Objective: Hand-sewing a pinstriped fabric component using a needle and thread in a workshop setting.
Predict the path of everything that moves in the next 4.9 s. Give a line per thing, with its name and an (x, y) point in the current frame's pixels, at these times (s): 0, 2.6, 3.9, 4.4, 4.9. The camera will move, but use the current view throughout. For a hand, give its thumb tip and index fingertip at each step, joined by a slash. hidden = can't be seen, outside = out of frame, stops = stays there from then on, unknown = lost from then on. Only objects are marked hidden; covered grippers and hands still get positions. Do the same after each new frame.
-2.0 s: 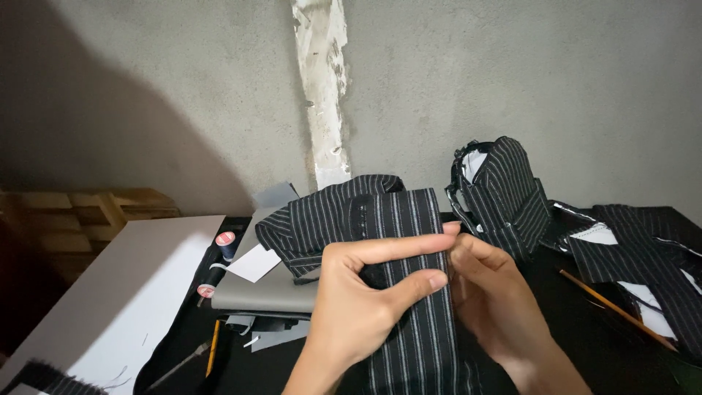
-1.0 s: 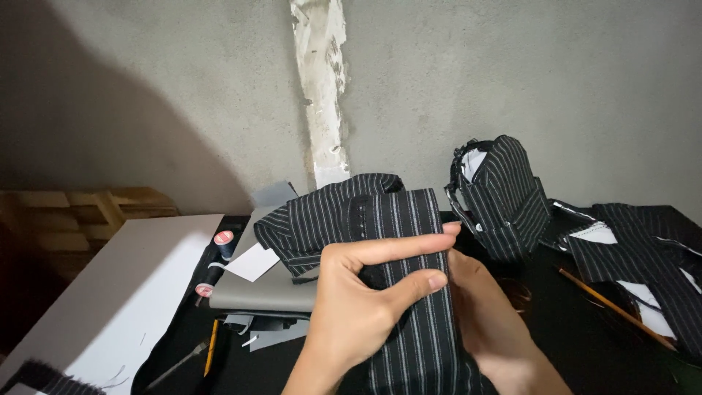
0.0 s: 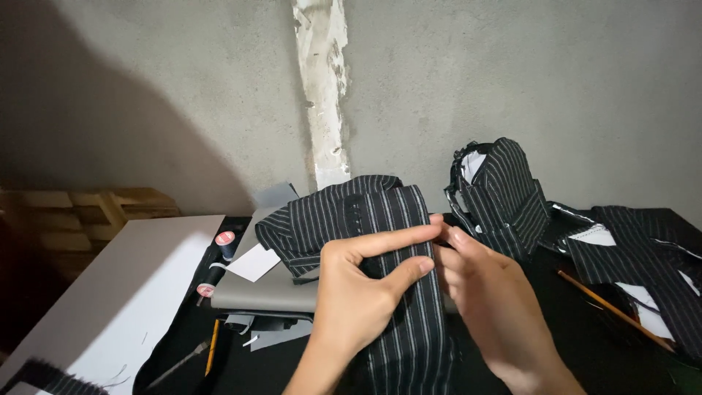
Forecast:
black pinstriped fabric band: (408, 294) (400, 304) (420, 296) (404, 294) (386, 291)
sewing needle with thread: hidden hidden (424, 277) (410, 283) (396, 288)
left hand: (430, 259)/(438, 228) (396, 286)/(396, 241) (392, 242)/(420, 202) (399, 239)/(426, 217) (418, 249)/(417, 218)

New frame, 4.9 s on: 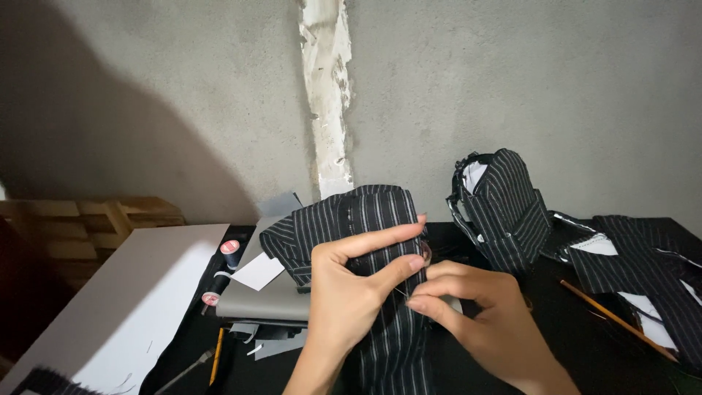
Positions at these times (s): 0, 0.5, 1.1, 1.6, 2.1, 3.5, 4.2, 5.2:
black pinstriped fabric band: (393, 296) (395, 301) (398, 293) (404, 293) (409, 299) (410, 300) (408, 294) (404, 296)
sewing needle with thread: (401, 294) (401, 300) (422, 285) (432, 286) (438, 285) (459, 252) hidden (422, 307)
left hand: (423, 256)/(422, 225) (426, 263)/(427, 228) (424, 258)/(423, 222) (432, 261)/(431, 225) (439, 265)/(437, 232) (445, 263)/(443, 238) (437, 258)/(435, 226) (436, 260)/(431, 228)
right hand: (414, 305)/(412, 302) (414, 308)/(409, 309) (434, 292)/(430, 301) (436, 288)/(432, 294) (443, 287)/(436, 295) (468, 268)/(460, 286) (442, 300)/(443, 310) (430, 313)/(427, 315)

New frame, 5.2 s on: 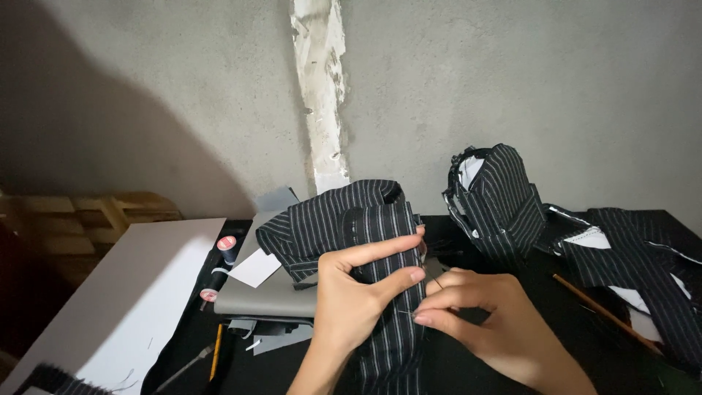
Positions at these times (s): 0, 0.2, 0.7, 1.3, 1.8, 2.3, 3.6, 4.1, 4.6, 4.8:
black pinstriped fabric band: (393, 304) (392, 305) (393, 306) (398, 305) (398, 305) (400, 305) (402, 301) (406, 299) (416, 309) (413, 309)
sewing needle with thread: (410, 313) (408, 314) (409, 317) (426, 285) (428, 278) (429, 276) (432, 281) hidden hidden hidden
left hand: (424, 270)/(419, 237) (424, 270)/(420, 237) (425, 271)/(421, 241) (429, 272)/(425, 241) (426, 271)/(426, 244) (426, 270)/(426, 243) (427, 272)/(436, 250) (430, 276)/(445, 257) (453, 289)/(452, 263) (451, 289)/(450, 258)
right hand: (418, 319)/(415, 320) (416, 320)/(413, 322) (415, 323)/(417, 328) (434, 287)/(451, 328) (431, 281)/(440, 321) (433, 281)/(439, 319) (432, 302)/(436, 313) (428, 289)/(452, 288) (449, 262)/(445, 265) (506, 259)/(503, 230)

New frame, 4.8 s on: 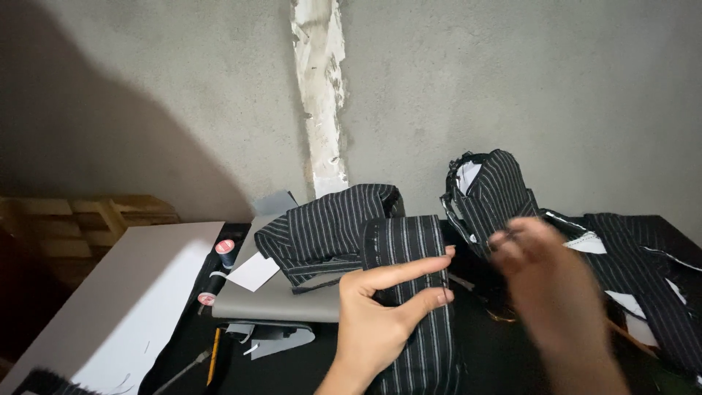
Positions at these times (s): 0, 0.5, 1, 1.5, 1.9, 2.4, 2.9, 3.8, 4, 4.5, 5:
left hand: (452, 289)/(450, 259) (438, 277)/(430, 243) (452, 300)/(444, 258) (449, 291)/(441, 249) (455, 295)/(448, 256) (451, 299)/(446, 254) (446, 289)/(441, 248) (450, 294)/(445, 252) (448, 297)/(444, 256) (451, 301)/(445, 259) (450, 303)/(447, 260)
right hand: (504, 262)/(501, 233) outside (646, 263)/(649, 256) (485, 263)/(472, 269) (458, 282)/(450, 292) (456, 282)/(449, 290) (452, 278)/(441, 282) (446, 282)/(439, 281) (448, 286)/(440, 283) (451, 295)/(444, 301) (453, 293)/(447, 311)

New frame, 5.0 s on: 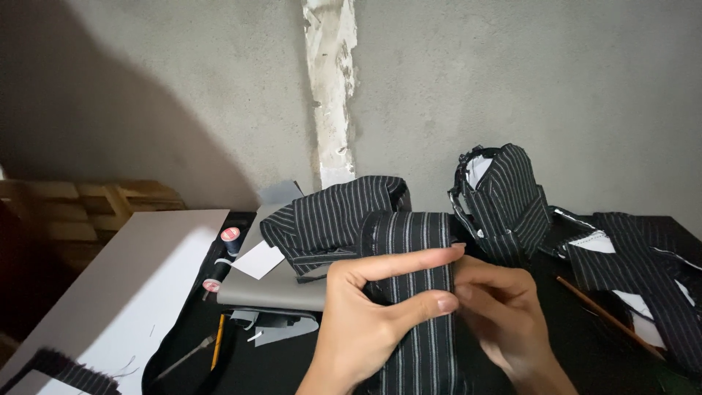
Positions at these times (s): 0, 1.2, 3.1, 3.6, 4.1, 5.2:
black pinstriped fabric band: (417, 305) (417, 304) (406, 298) (380, 287) (394, 288) (407, 291)
left hand: (458, 296)/(457, 254) (456, 289)/(456, 252) (442, 275)/(443, 241) (407, 251)/(399, 213) (421, 257)/(413, 218) (431, 266)/(434, 226)
right hand: (459, 287)/(453, 305) (459, 281)/(448, 281) (557, 249)/(569, 238) unknown

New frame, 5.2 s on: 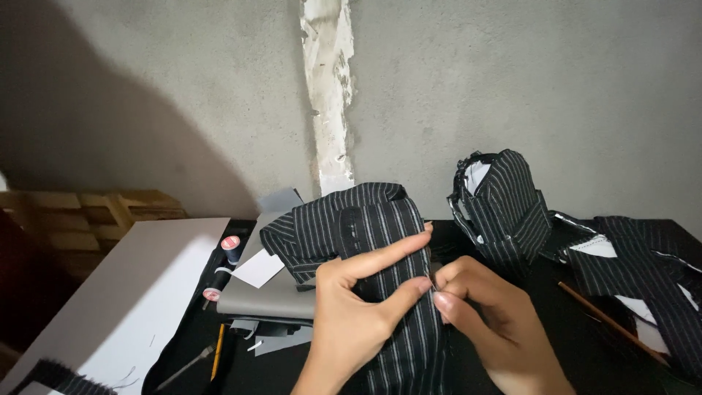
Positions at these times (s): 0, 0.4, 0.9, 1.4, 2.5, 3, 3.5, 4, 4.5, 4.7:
black pinstriped fabric band: (404, 301) (406, 301) (405, 301) (408, 278) (412, 304) (415, 305) stops
sewing needle with thread: (433, 287) (435, 287) (436, 282) hidden (445, 304) hidden hidden hidden hidden hidden
left hand: (427, 275)/(430, 234) (432, 280)/(433, 237) (433, 282)/(434, 239) (424, 287)/(461, 264) (443, 287)/(446, 245) (446, 290)/(451, 250) (464, 306)/(465, 265) (459, 305)/(459, 257) (458, 307)/(458, 256) (455, 301)/(449, 245)
right hand: (442, 294)/(450, 328) (444, 293)/(457, 327) (444, 290)/(459, 323) (452, 288)/(456, 315) (446, 317)/(449, 304) (448, 291)/(443, 265) (471, 261)/(455, 267) (629, 218)/(628, 225) (601, 270)/(599, 262) (590, 271)/(587, 269)

